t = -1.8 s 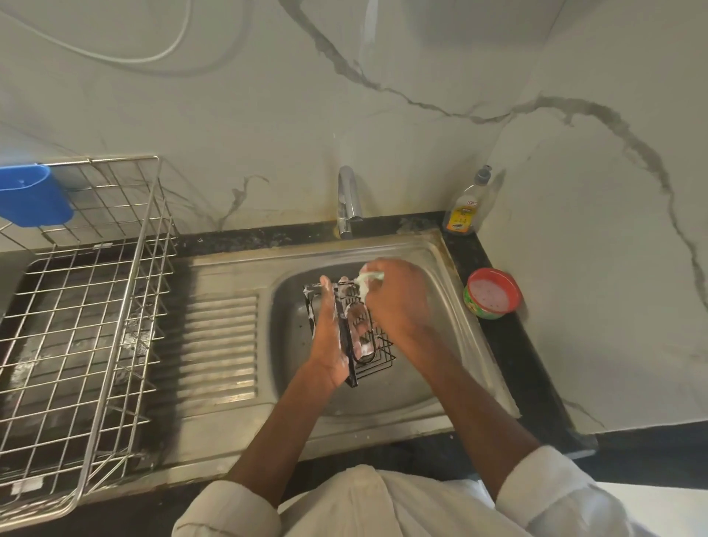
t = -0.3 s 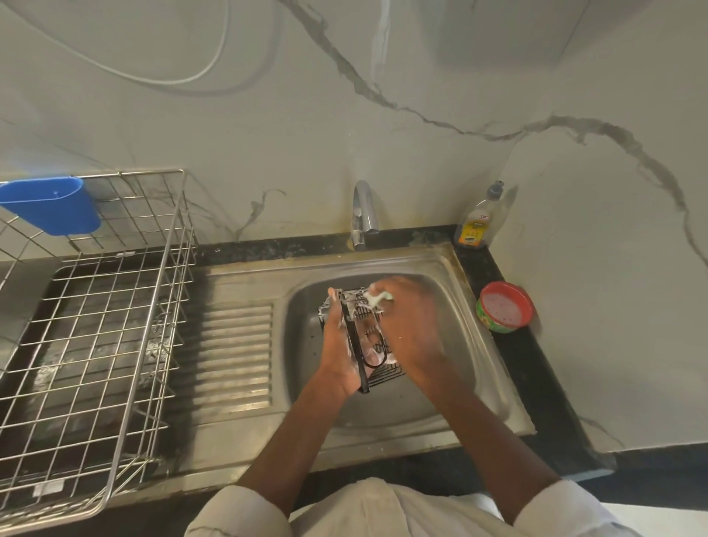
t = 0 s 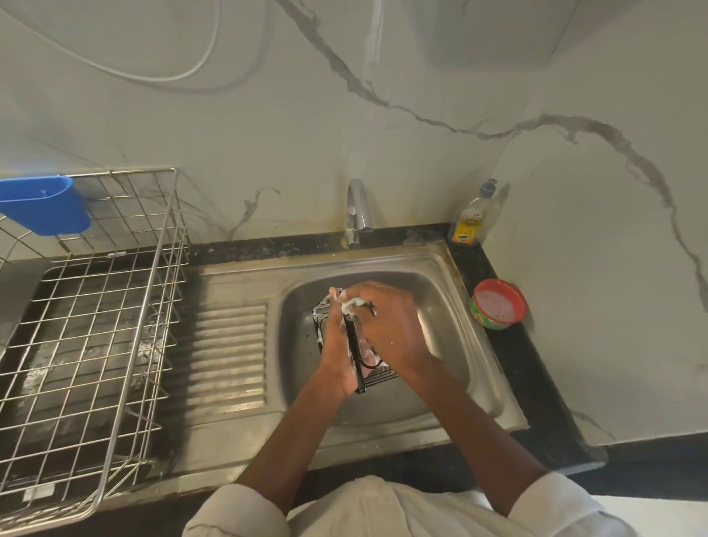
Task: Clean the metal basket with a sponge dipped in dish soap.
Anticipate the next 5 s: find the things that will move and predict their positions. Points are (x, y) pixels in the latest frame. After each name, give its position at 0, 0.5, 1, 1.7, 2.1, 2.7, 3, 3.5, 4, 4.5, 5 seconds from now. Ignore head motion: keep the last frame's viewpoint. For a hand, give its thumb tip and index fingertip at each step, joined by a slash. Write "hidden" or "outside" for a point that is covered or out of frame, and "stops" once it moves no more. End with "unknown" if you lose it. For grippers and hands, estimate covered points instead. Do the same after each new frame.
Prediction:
black wire basket: (354, 338) (360, 338) (342, 333) (346, 332) (336, 331) (336, 329) (338, 329) (357, 345) (357, 328) stops
soapy pale green sponge: (355, 306) (383, 290) (357, 349) (352, 290) (350, 331) (348, 342) (341, 318) (362, 297) (377, 280) (368, 298) (379, 308)
left hand: (339, 292)/(378, 305) (345, 295)/(382, 314) (339, 309)/(372, 322) (340, 305)/(368, 312) (329, 302)/(363, 315) (334, 303)/(363, 312) (329, 294)/(363, 307) (325, 291)/(354, 294) (318, 285)/(362, 285) (312, 289)/(357, 290) (317, 289)/(355, 282)
right hand: (362, 307)/(343, 298) (389, 292)/(378, 275) (358, 349)/(347, 340) (355, 292)/(351, 279) (354, 332)/(345, 322) (348, 332)/(339, 320) (343, 322)/(332, 312) (368, 306)/(361, 294) (383, 274)/(379, 264) (373, 304)/(358, 296) (390, 309)/(369, 305)

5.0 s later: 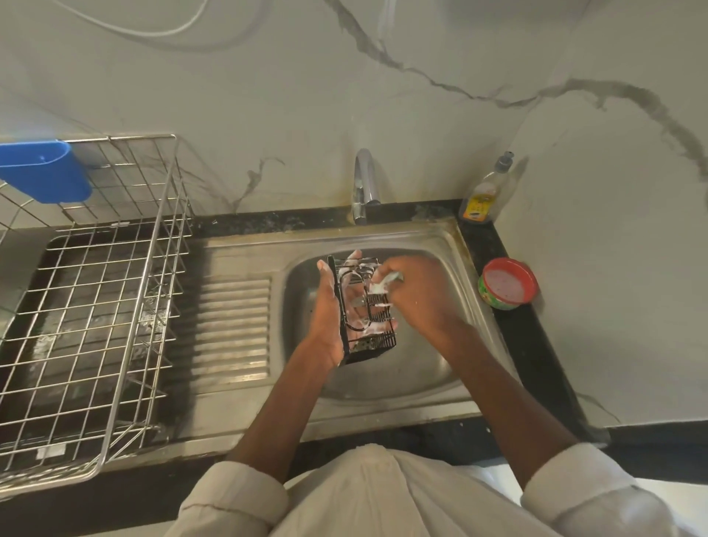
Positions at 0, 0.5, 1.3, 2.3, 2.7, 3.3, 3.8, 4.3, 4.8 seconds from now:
black wire basket: (363, 309) (348, 307) (339, 296) (329, 306) (327, 302) (350, 306) (354, 298) stops
soapy pale green sponge: (384, 285) (369, 290) (348, 325) (335, 302) (340, 323) (331, 260) (387, 263) (380, 270) (379, 276)
left hand: (320, 263)/(360, 258) (306, 267)/(343, 259) (310, 269)/(336, 264) (312, 271)/(340, 269) (306, 270)/(341, 278) (321, 268)/(355, 273) (337, 265)/(358, 270) (329, 270)/(370, 278) (334, 267)/(371, 273)
right hand: (395, 286)/(373, 281) (384, 295)/(366, 284) (353, 325)/(338, 316) (337, 310)/(326, 296) (351, 323)/(342, 309) (339, 269)/(331, 258) (387, 265)/(383, 266) (379, 280)/(371, 272) (391, 284)/(375, 271)

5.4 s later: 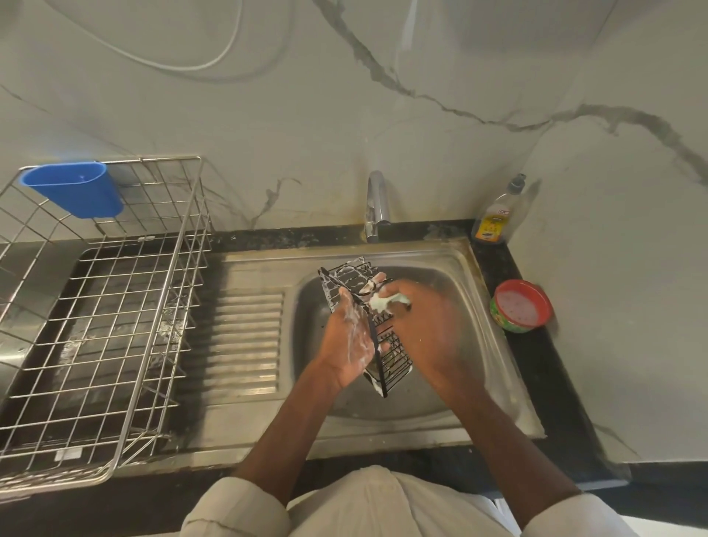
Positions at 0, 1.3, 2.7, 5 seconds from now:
black wire basket: (368, 324) (363, 311) (371, 308) (369, 304)
soapy pale green sponge: (386, 301) (373, 298) (382, 268) (377, 303)
left hand: (344, 289)/(382, 296) (359, 291)/(386, 296) (336, 280)/(361, 292) (317, 288)/(352, 280)
right hand: (400, 307)/(384, 293) (384, 297)/(376, 285) (379, 269)/(377, 254) (381, 306)/(376, 293)

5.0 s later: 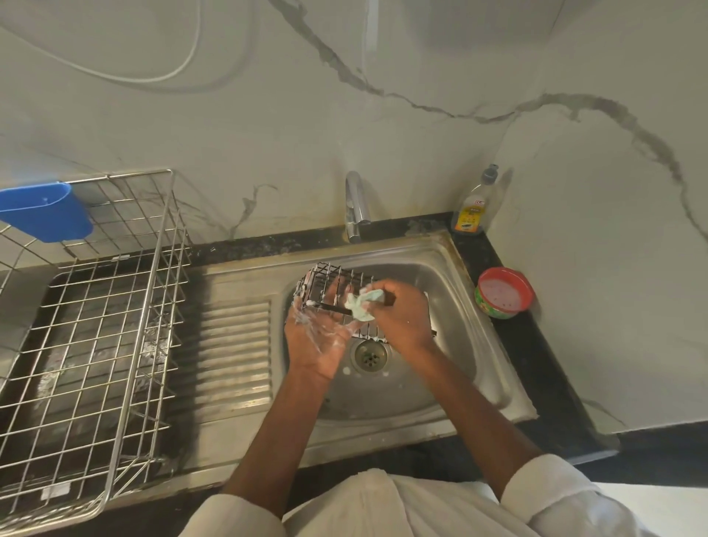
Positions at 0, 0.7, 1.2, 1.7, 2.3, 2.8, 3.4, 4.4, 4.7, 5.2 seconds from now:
black wire basket: (356, 304) (360, 309) (363, 313) (349, 323) (353, 318) (350, 321) (342, 323) (336, 315) (332, 312) (334, 318)
soapy pale green sponge: (364, 303) (381, 314) (396, 307) (385, 306) (363, 284) (346, 284) (337, 303) (370, 339) (345, 340) (339, 340)
left hand: (303, 293)/(338, 282) (297, 297)/(326, 282) (304, 285)/(326, 274) (338, 297)/(361, 309) (328, 297)/(362, 307) (328, 301)/(356, 306) (327, 307)/(356, 309) (311, 294)/(356, 303) (311, 295)/(360, 297) (315, 298)/(358, 311)
right hand: (368, 305)/(362, 293) (392, 318)/(386, 305) (397, 306)/(394, 300) (385, 308)/(381, 305) (367, 284)/(361, 279) (352, 291)/(343, 282) (344, 300)/(335, 287) (379, 344)/(360, 332) (369, 345)/(344, 332) (342, 338)/(333, 321)

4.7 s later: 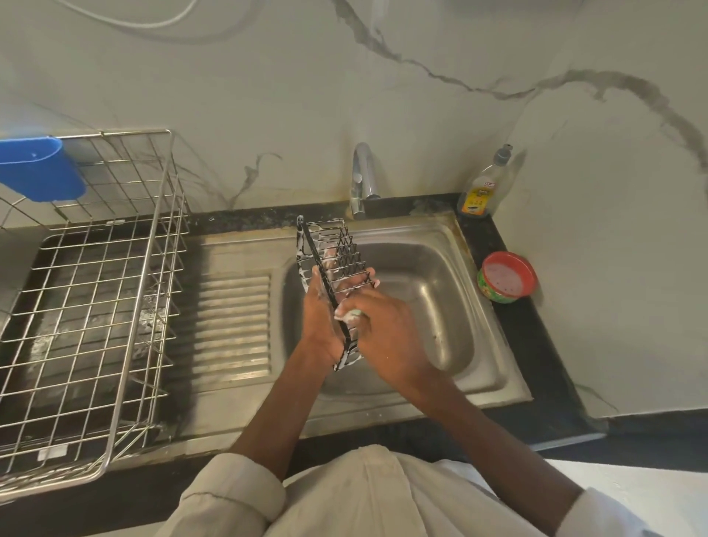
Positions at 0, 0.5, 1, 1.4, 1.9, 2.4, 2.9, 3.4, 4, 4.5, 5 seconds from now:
black wire basket: (336, 288) (339, 294) (325, 294) (339, 296) (350, 301) (358, 303) (355, 305) (364, 296) (364, 294) (377, 306) (387, 297)
soapy pale green sponge: (350, 317) (344, 316) (364, 299) (359, 326) (366, 321) (380, 318) (409, 316) (401, 264) (387, 276) (383, 302) (345, 272)
left hand: (316, 270)/(366, 274) (320, 273)/(363, 289) (296, 272)/(337, 270) (305, 269)/(346, 264) (326, 272)/(363, 274) (322, 277)/(371, 275) (318, 271)/(366, 270) (346, 278)/(363, 277) (325, 266)/(314, 258) (337, 261)/(343, 269) (335, 264)/(349, 276)
right hand: (374, 322)/(349, 309) (348, 314)/(339, 296) (380, 309)/(362, 293) (369, 336)/(356, 325) (378, 321)/(366, 310) (399, 320)/(388, 307) (412, 323)/(406, 306) (396, 265)/(399, 260) (384, 280)/(381, 274) (381, 306)/(376, 298) (354, 276)/(348, 259)

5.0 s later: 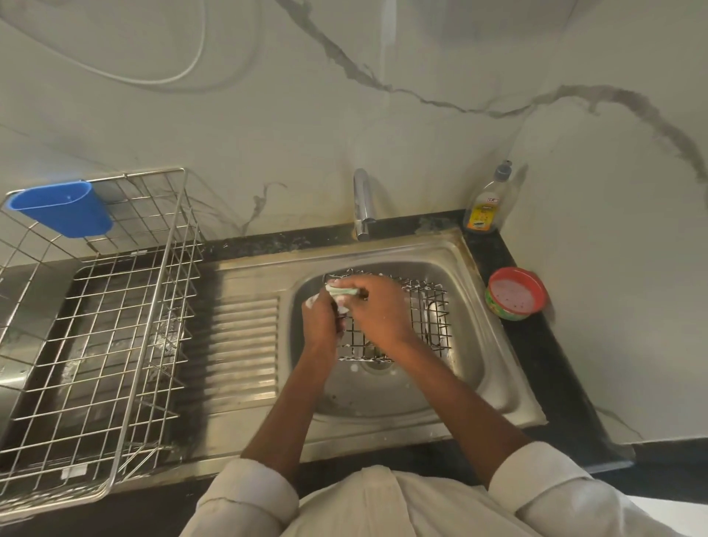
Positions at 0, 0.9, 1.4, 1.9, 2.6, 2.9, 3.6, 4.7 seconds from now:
black wire basket: (385, 318) (391, 311) (395, 313) (391, 313) (386, 316) (386, 312) (388, 314) (375, 308)
soapy pale green sponge: (342, 295) (437, 275) (460, 281) (407, 286) (431, 298) (360, 310) (365, 314) (410, 294)
left hand: (334, 287)/(347, 298) (343, 280)/(337, 288) (341, 283)/(347, 288) (327, 288)/(349, 286) (329, 292)/(338, 294) (324, 286)/(336, 289) (319, 284)/(338, 292) (319, 289)/(327, 290)
right hand: (351, 298)/(344, 282) (439, 284)/(438, 265) (464, 292)/(459, 272) (420, 292)/(412, 273) (447, 306)/(440, 291) (357, 315)/(347, 302) (363, 322)/(351, 309) (418, 312)/(408, 292)

